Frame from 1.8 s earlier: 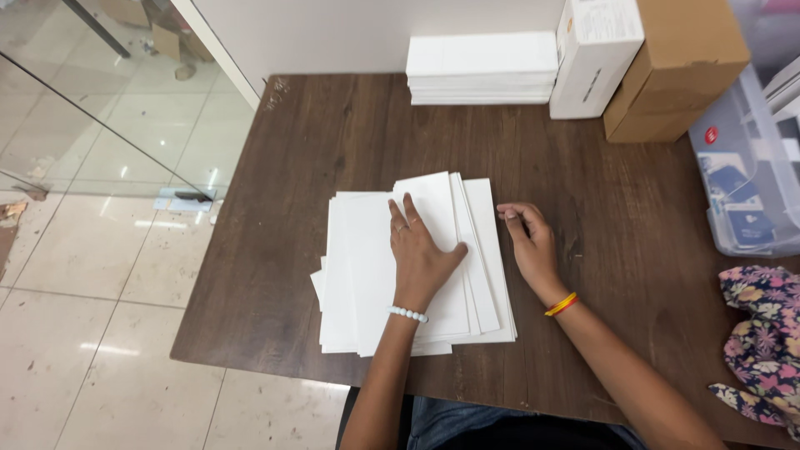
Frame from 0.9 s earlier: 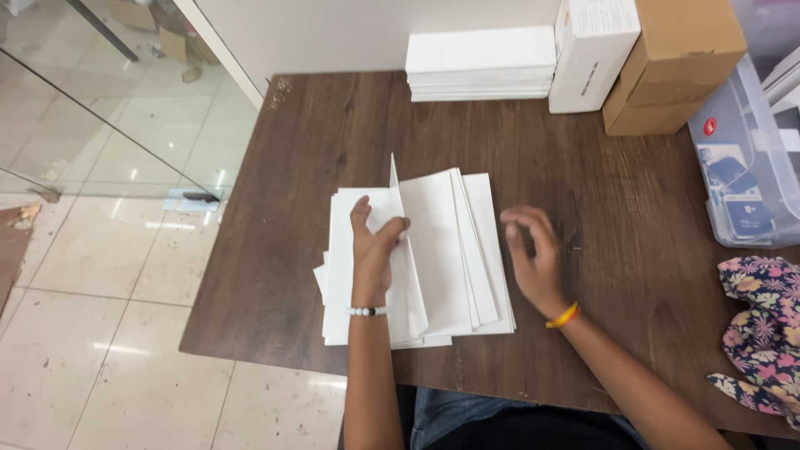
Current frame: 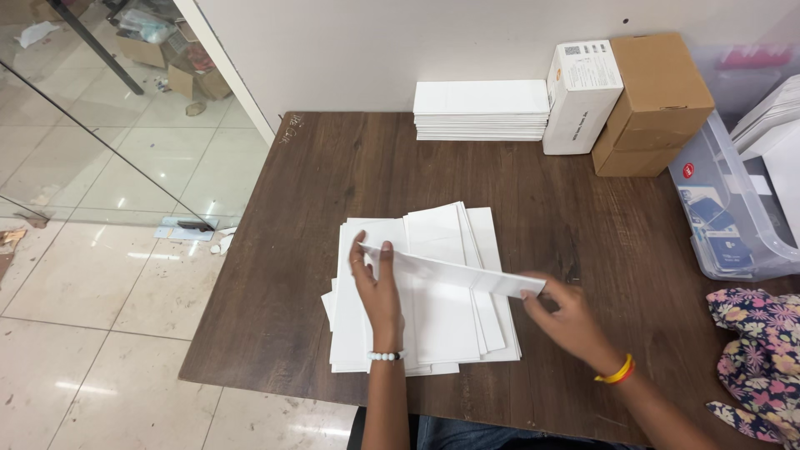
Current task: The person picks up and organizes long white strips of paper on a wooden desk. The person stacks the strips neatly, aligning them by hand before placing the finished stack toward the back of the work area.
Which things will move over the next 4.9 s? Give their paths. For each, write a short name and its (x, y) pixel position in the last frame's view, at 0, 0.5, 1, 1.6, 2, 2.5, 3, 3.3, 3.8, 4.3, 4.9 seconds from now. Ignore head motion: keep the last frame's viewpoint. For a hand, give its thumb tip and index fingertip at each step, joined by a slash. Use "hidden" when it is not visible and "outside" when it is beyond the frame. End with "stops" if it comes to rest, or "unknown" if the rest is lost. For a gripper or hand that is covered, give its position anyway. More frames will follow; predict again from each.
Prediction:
bunch of white paper strips: (452, 274) (500, 239) (506, 253) (469, 279) (487, 274) (518, 287) (584, 251) (590, 256) (604, 268) (612, 270) (610, 278)
left hand: (389, 245)/(366, 231) (404, 253)/(374, 243) (413, 254)/(397, 243) (446, 259)/(422, 243) (479, 276)/(443, 248) (528, 299)/(497, 256) (546, 266)/(536, 253) (548, 270)/(539, 243) (554, 280)/(564, 260) (558, 282)/(566, 252) (584, 304)/(566, 255)
right hand: (524, 297)/(519, 278) (553, 274)/(553, 262) (539, 294)/(557, 266) (510, 321)/(509, 299) (508, 290)/(514, 276) (533, 282)/(532, 274) (598, 268)/(609, 242) (600, 276)/(622, 244) (625, 282)/(624, 259) (635, 285)/(632, 261) (642, 293)/(628, 264)

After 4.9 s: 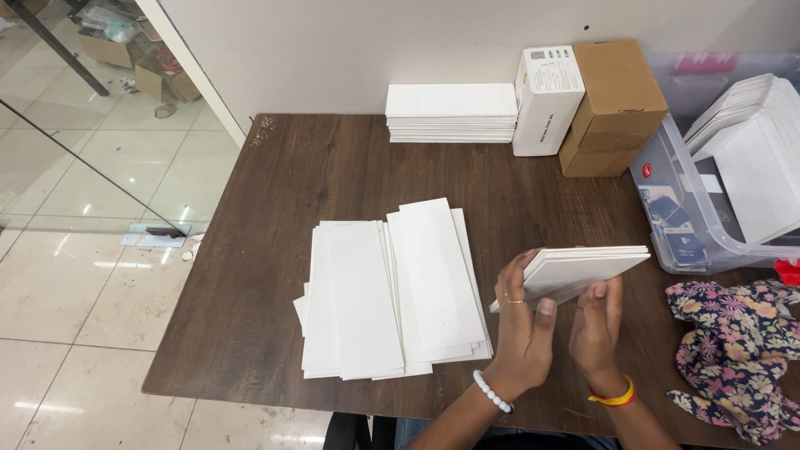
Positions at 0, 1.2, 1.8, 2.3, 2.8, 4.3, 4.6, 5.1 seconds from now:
bunch of white paper strips: (572, 273) (451, 182) (428, 94) (435, 83) (436, 82) (447, 96) stops
left hand: (547, 298)/(530, 252) (482, 211)/(442, 178) (473, 239)/(461, 213) (469, 241)/(458, 219) (467, 242)/(457, 219) (441, 244)/(387, 214) (452, 256)/(403, 216) (406, 230)/(366, 224)
right hand: (603, 287)/(590, 259) (524, 199)/(505, 174) (437, 113)/(425, 94) (444, 112)/(438, 98) (432, 132)/(439, 96) (504, 220)/(505, 206) (502, 222)/(502, 212) (507, 230)/(504, 220)

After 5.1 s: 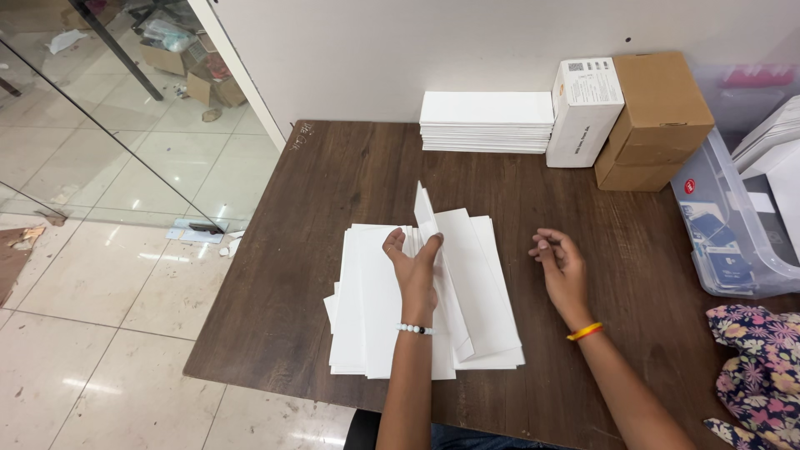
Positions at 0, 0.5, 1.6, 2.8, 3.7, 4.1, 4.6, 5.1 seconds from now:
bunch of white paper strips: (444, 270) (433, 263) (485, 272) (486, 272) (481, 199) (479, 180) (481, 166) (485, 161)
left hand: (439, 237)/(399, 230) (413, 239)/(369, 240) (400, 260)/(406, 256) (437, 250)/(435, 254) (445, 216)/(467, 200) (446, 197)/(456, 185) (444, 188)/(458, 180) (452, 184)/(438, 161)
right hand: (541, 243)/(538, 233) (484, 334)/(492, 296) (551, 277)/(556, 251) (542, 273)/(541, 256) (523, 222)/(516, 210) (513, 200)/(505, 193) (515, 191)/(510, 185) (514, 186)/(511, 182)

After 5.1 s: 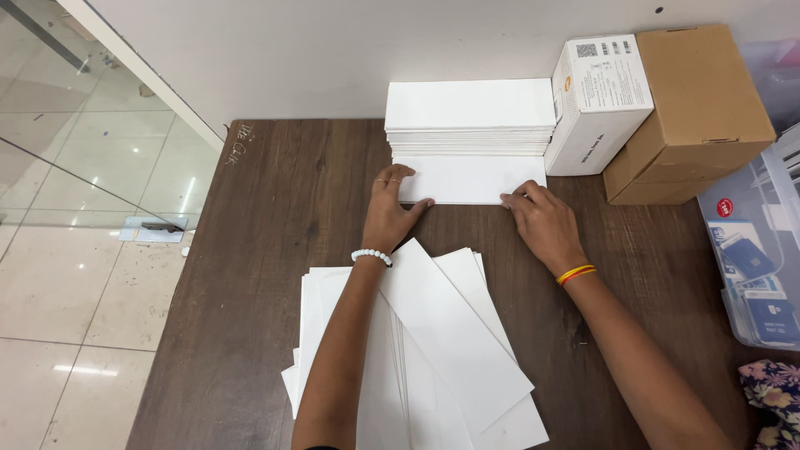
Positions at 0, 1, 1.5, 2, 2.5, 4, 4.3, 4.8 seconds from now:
bunch of white paper strips: (455, 333) (455, 333) (484, 346) (498, 348) (498, 362) (475, 205) (467, 198) (466, 187)
left hand: (432, 204)/(413, 175) (449, 281)/(412, 224) (495, 317)/(437, 264) (440, 291)/(395, 250) (487, 318)/(441, 262) (479, 331)/(459, 281) (434, 234)/(411, 193) (414, 212)/(402, 190)
right hand: (509, 205)/(505, 199) (521, 266)/(525, 255) (490, 379)/(509, 312) (507, 351)/(515, 318) (504, 359)/(513, 320) (479, 216)/(455, 196) (475, 220)/(456, 190) (469, 216)/(470, 198)

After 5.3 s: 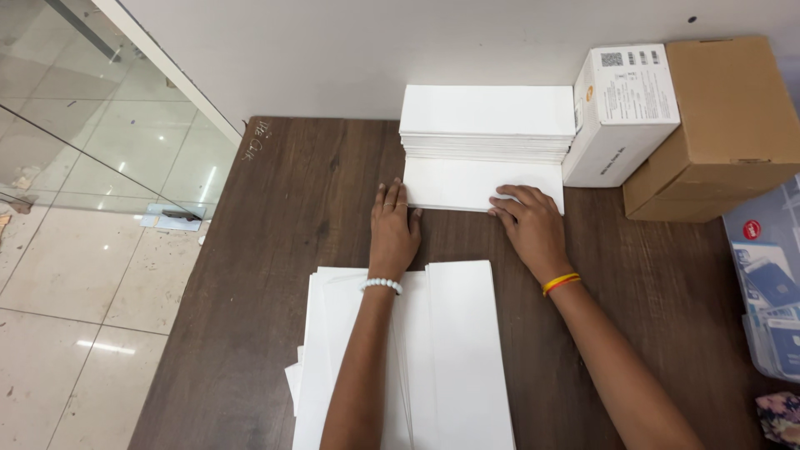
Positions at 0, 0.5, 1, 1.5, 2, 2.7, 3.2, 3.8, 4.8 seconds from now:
bunch of white paper strips: (469, 356) (469, 356) (470, 361) (521, 362) (530, 319) (502, 307) (509, 296) (483, 264) (481, 185)
left hand: (416, 209)/(401, 186) (397, 209)/(389, 189) (455, 340)/(430, 310) (491, 358)/(467, 310) (506, 377)/(489, 345) (435, 327)/(409, 293) (411, 312)/(406, 293) (376, 279)/(394, 256) (413, 207)/(400, 173)
right hand: (493, 210)/(494, 204) (504, 242)/(499, 231) (500, 292)/(499, 282) (512, 283)/(521, 254) (588, 265)/(589, 257) (617, 265)/(587, 292) (627, 280)/(599, 272) (570, 281)/(555, 268) (526, 222)/(532, 195)

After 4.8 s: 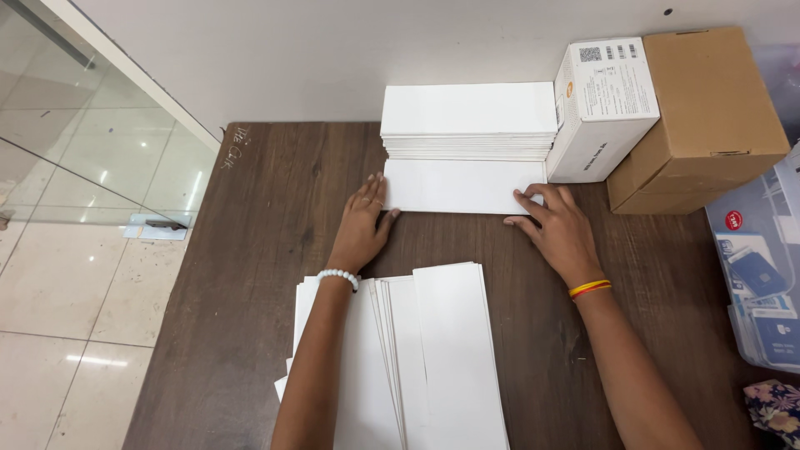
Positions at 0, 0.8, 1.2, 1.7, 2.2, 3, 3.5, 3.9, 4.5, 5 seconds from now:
bunch of white paper strips: (459, 356) (459, 356) (459, 356) (459, 356) (459, 356) (462, 371) (463, 370) (470, 354) (490, 305) (492, 313)
left hand: (397, 211)/(383, 177) (399, 209)/(382, 177) (405, 213)/(368, 173) (454, 277)/(442, 257) (455, 277)/(444, 259) (442, 277)/(439, 261) (445, 275)/(438, 259) (448, 273)/(435, 248) (517, 329)/(474, 254) (499, 335)/(478, 256)
right hand: (510, 222)/(515, 195) (511, 216)/(516, 193) (504, 238)/(519, 201) (495, 281)/(499, 262) (488, 285)/(488, 263) (474, 291)/(486, 268) (469, 302)/(480, 269) (506, 268)/(518, 258) (550, 249)/(563, 243) (543, 274)/(538, 226)

